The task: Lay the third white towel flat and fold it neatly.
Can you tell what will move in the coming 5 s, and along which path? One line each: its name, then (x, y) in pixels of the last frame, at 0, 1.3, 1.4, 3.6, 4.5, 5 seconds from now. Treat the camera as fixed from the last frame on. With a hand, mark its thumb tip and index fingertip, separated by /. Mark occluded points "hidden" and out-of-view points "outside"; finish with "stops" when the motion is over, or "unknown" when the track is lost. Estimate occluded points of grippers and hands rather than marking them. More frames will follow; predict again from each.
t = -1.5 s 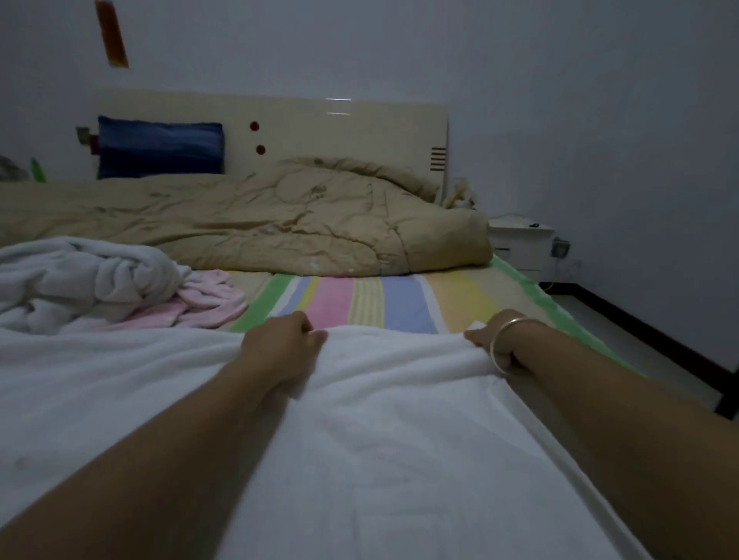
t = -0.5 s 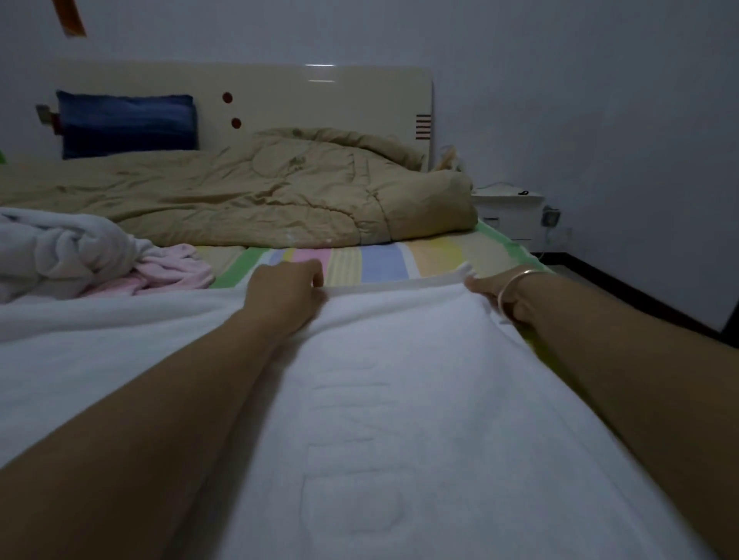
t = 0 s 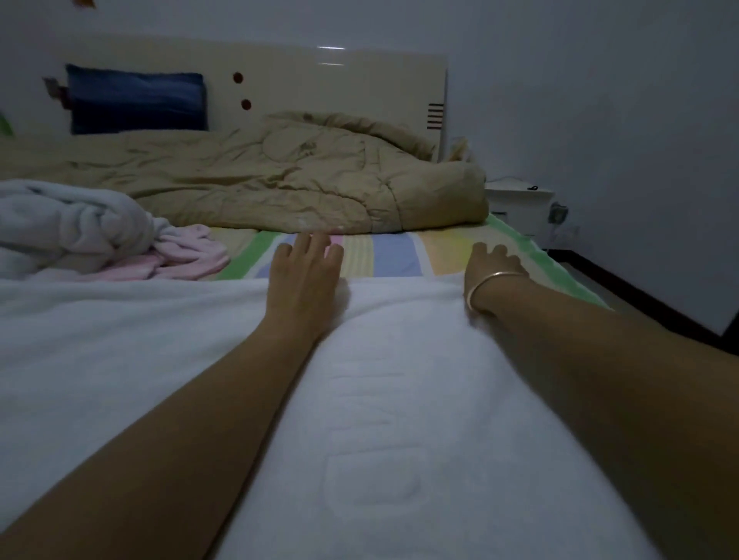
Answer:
white bath towel: (335, 404) hidden hidden (81, 415) outside hidden

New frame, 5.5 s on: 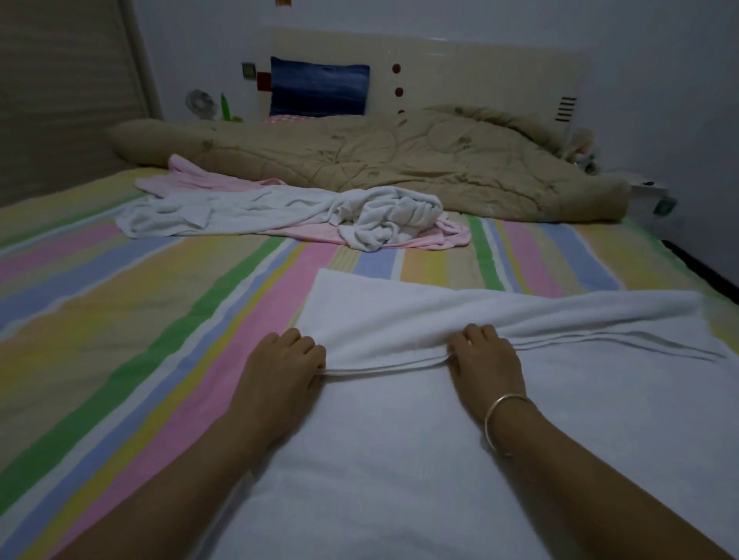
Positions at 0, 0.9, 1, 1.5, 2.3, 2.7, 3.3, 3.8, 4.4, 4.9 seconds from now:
white bath towel: (473, 416) (496, 492) (492, 501) (473, 492) (477, 536) (526, 548) (530, 484) (523, 458) (552, 479) (591, 510)
left hand: (310, 376)/(311, 379) (275, 426)/(286, 412) (261, 428)/(275, 414) (220, 451)/(215, 414) outside (265, 517)/(277, 489) (670, 497)/(653, 493) (617, 431)/(603, 440) (727, 515)/(702, 504) (701, 546)/(711, 535)
right hand: (466, 374)/(463, 363) (538, 472)/(510, 451) (537, 477)/(507, 456) (543, 496)/(507, 473) (535, 496)/(505, 473) (561, 519)/(531, 483) outside/(727, 456) (679, 414)/(645, 389) (713, 391)/(687, 382) outside

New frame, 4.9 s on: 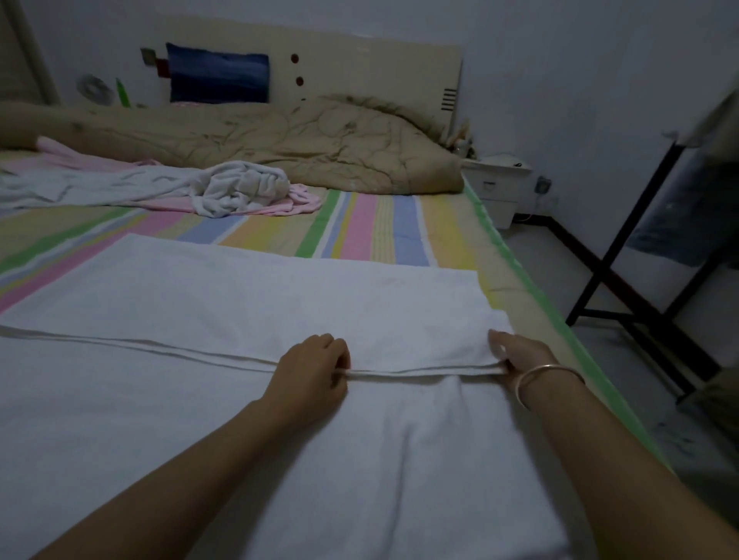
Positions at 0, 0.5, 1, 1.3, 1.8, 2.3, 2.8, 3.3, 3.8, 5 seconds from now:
white bath towel: (271, 364) (274, 366) (268, 388) (266, 401) (242, 412) (241, 390) (278, 320) (298, 324) (251, 308) (245, 314)
left hand: (337, 376)/(343, 368) (344, 372)/(351, 367) (373, 452)/(378, 401) (353, 529)/(381, 497) outside/(360, 508) (221, 485)/(222, 474) (286, 247)/(291, 245) (278, 297)/(285, 283) (71, 289)/(89, 280) (100, 242)/(95, 252)
right hand: (482, 332)/(483, 335) (511, 334)/(508, 309) (488, 395)/(510, 352) (364, 531)/(377, 460) outside/(397, 524) (459, 448)/(443, 430) (454, 277)/(448, 270) (357, 306)/(352, 303) (156, 312)/(156, 305) (203, 229)/(225, 251)

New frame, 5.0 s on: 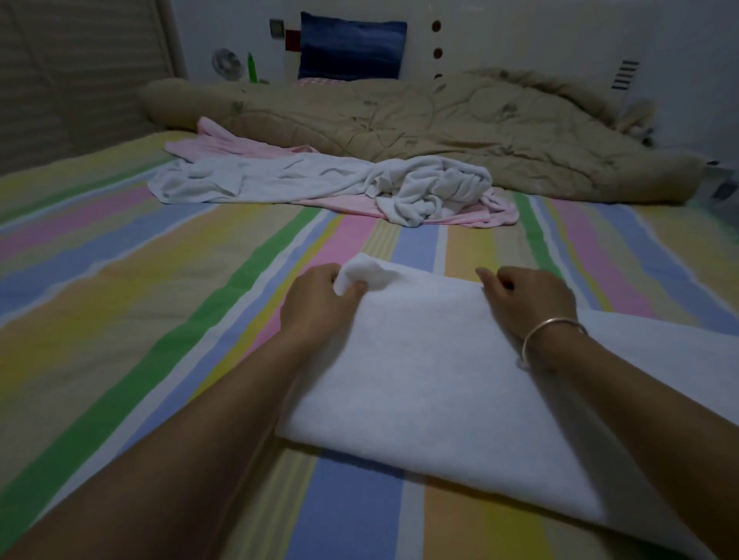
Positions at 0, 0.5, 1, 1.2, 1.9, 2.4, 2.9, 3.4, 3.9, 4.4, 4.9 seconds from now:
white bath towel: (520, 387) (549, 393) (549, 393) (549, 393) (585, 403) (590, 403) (543, 384) (487, 372) (466, 366) (495, 368) (503, 378)
left hand: (361, 279)/(351, 290) (390, 313)/(396, 271) outside outside outside outside (673, 376)/(680, 368) (634, 363)/(600, 385) (588, 399)/(545, 369) (389, 379)/(376, 440) (371, 369)/(355, 379)
right hand: (482, 267)/(511, 301) (490, 333)/(494, 304) outside outside outside outside outside (702, 370)/(708, 336) (648, 401)/(646, 359) (532, 506)/(546, 382) (641, 425)/(609, 392)

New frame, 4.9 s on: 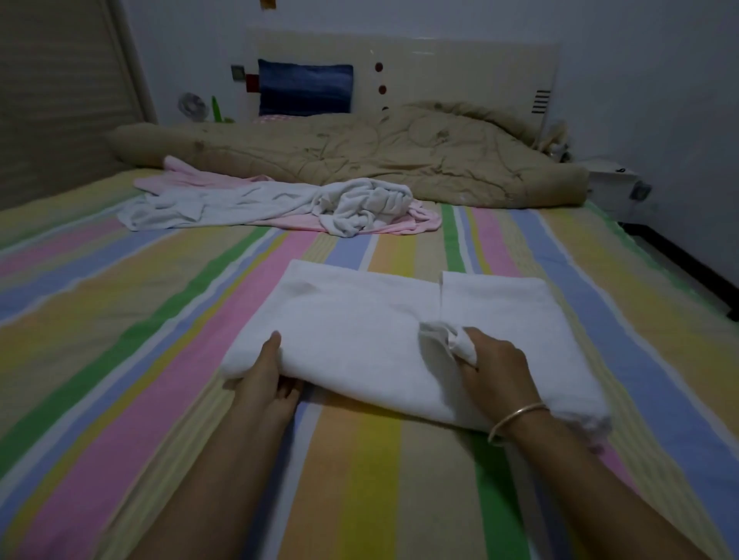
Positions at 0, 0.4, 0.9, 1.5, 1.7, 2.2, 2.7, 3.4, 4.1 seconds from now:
white bath towel: (410, 346) (421, 337) (489, 337) (484, 348) (484, 352) (459, 338) (401, 366) (404, 373) (246, 391)
left hand: (284, 331)/(281, 346) (297, 292)/(295, 307) (556, 415)/(563, 370) (509, 369)/(473, 349) (523, 374)/(489, 334) (437, 325)/(385, 310) (359, 374)/(303, 402) (396, 416)/(351, 483) (86, 440)/(79, 460)
right hand: (454, 345)/(451, 333) (399, 403)/(420, 358) (585, 318)/(550, 341) (551, 339)/(570, 316) (545, 343)/(554, 358) (524, 319)/(514, 342) (494, 324)/(509, 350) (496, 348)/(522, 351) (314, 416)/(326, 425)

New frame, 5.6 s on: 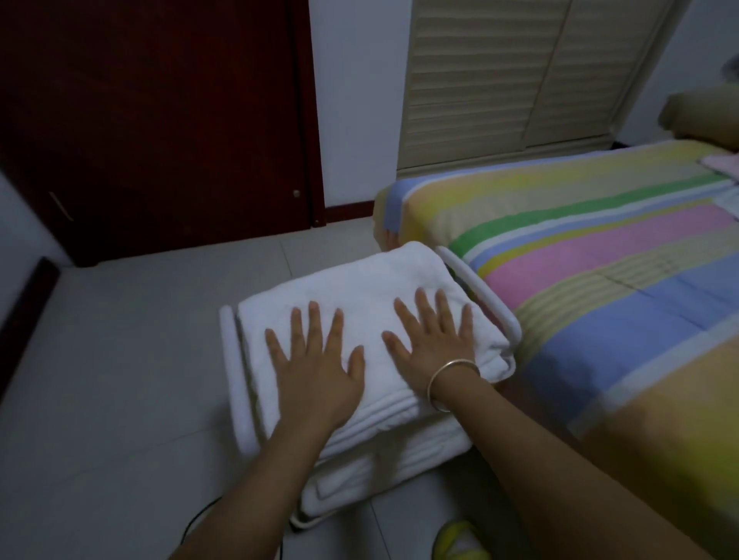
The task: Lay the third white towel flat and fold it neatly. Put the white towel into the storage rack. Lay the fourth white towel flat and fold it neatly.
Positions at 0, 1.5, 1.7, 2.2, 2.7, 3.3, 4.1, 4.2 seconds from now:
white bath towel: (729, 201) (729, 201) (729, 201) (729, 201) outside outside hidden hidden
left hand: (357, 343)/(335, 305) outside outside outside outside outside unknown
right hand: (390, 334)/(399, 294) outside outside outside outside outside unknown

